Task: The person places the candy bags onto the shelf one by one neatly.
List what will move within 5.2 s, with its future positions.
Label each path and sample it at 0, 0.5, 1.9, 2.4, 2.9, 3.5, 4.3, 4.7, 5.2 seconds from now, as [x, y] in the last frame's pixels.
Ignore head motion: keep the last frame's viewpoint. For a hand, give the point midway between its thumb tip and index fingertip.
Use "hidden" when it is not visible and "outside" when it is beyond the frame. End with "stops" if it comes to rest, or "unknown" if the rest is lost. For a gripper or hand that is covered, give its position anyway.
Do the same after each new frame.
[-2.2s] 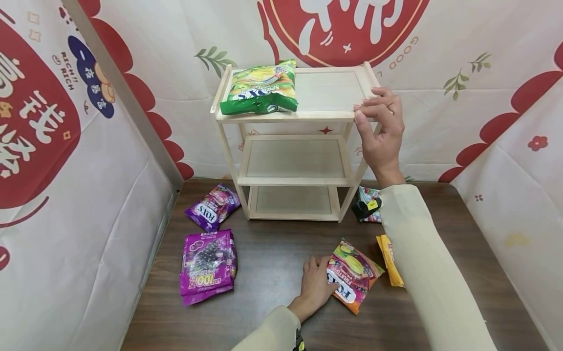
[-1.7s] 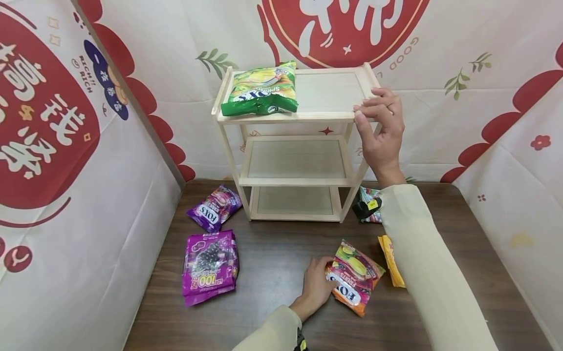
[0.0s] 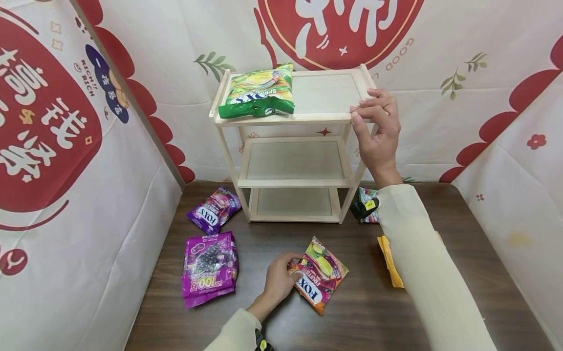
pink and orange Fox's Fruits candy bag: [318, 275] [305, 277] [304, 278] [303, 278] [304, 279] [310, 279] stops
left hand: [311, 266] [297, 268] [311, 271] [306, 268] [308, 269] [313, 272] [299, 272] [305, 275] [305, 274]

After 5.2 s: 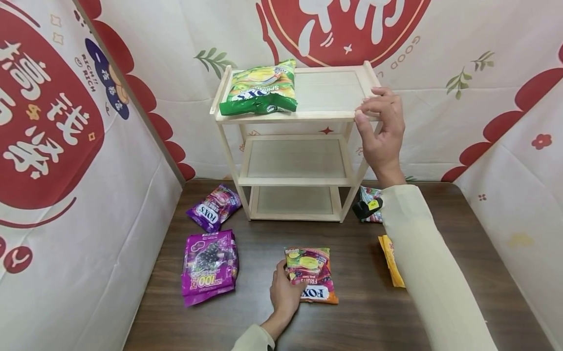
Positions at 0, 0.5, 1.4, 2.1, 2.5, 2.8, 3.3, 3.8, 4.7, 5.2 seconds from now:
pink and orange Fox's Fruits candy bag: [311, 275] [311, 275] [309, 276] [308, 271] [311, 266] [310, 260] [301, 245] [294, 229] [291, 173] [303, 136]
left hand: [305, 270] [305, 270] [303, 268] [302, 261] [303, 255] [302, 249] [292, 234] [284, 218] [275, 160] [283, 119]

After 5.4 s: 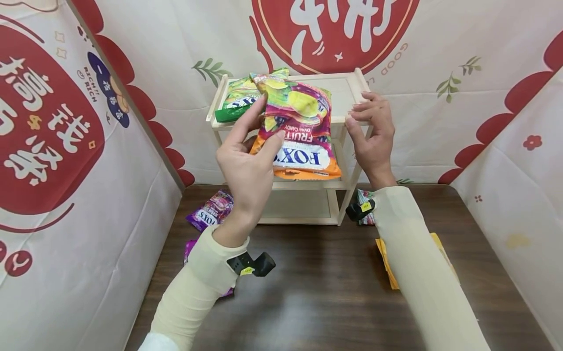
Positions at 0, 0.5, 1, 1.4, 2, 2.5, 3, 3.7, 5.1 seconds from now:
pink and orange Fox's Fruits candy bag: [297, 129] [310, 96] [318, 92] [321, 102] [320, 105] [316, 104] [323, 97] [324, 95] [325, 90]
left hand: [280, 113] [303, 76] [315, 70] [315, 73] [329, 104] [327, 124] [337, 116] [338, 113] [339, 108]
right hand: [359, 116] [359, 116] [359, 116] [360, 115] [361, 115] [368, 115] [373, 112] stops

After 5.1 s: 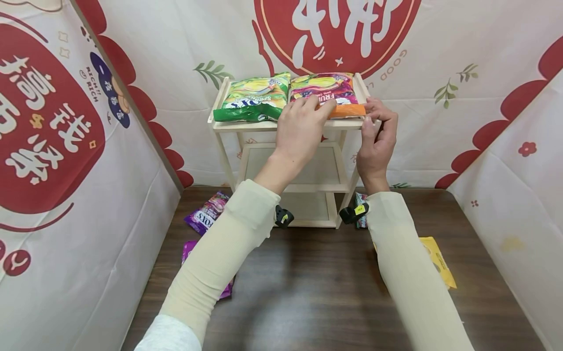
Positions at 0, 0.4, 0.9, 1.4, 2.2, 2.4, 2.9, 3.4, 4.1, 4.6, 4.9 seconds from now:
left hand: [339, 112] [340, 112] [330, 129] [290, 171] [241, 220] [241, 228] [237, 239] [220, 245] [197, 255] [197, 259] [204, 256]

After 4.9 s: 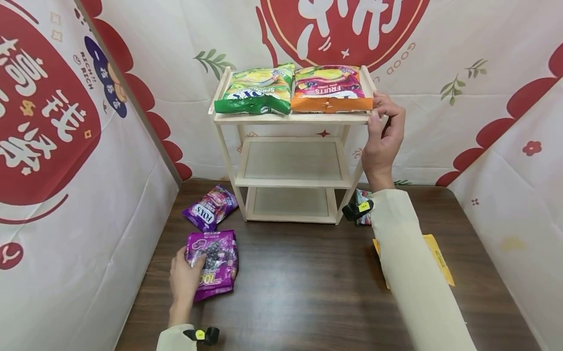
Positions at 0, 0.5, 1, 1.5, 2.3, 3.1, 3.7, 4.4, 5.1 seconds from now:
purple grape 100 candy bag: [212, 263] [229, 261] [241, 259] [246, 255] [259, 260] [279, 271] stops
left hand: [203, 252] [218, 250] [230, 252] [235, 253] [249, 253] [268, 260] [269, 272] stops

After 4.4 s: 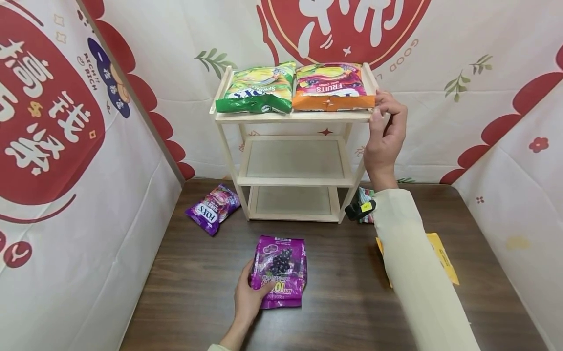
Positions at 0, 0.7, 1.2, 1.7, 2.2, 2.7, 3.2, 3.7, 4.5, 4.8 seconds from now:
purple grape 100 candy bag: [280, 270] [280, 269] [281, 268] [284, 267] [286, 269] [288, 271] [286, 267] [283, 255] [274, 224] [271, 213]
left hand: [272, 270] [271, 268] [272, 265] [276, 264] [278, 265] [279, 266] [275, 260] [270, 249] [256, 220] [251, 209]

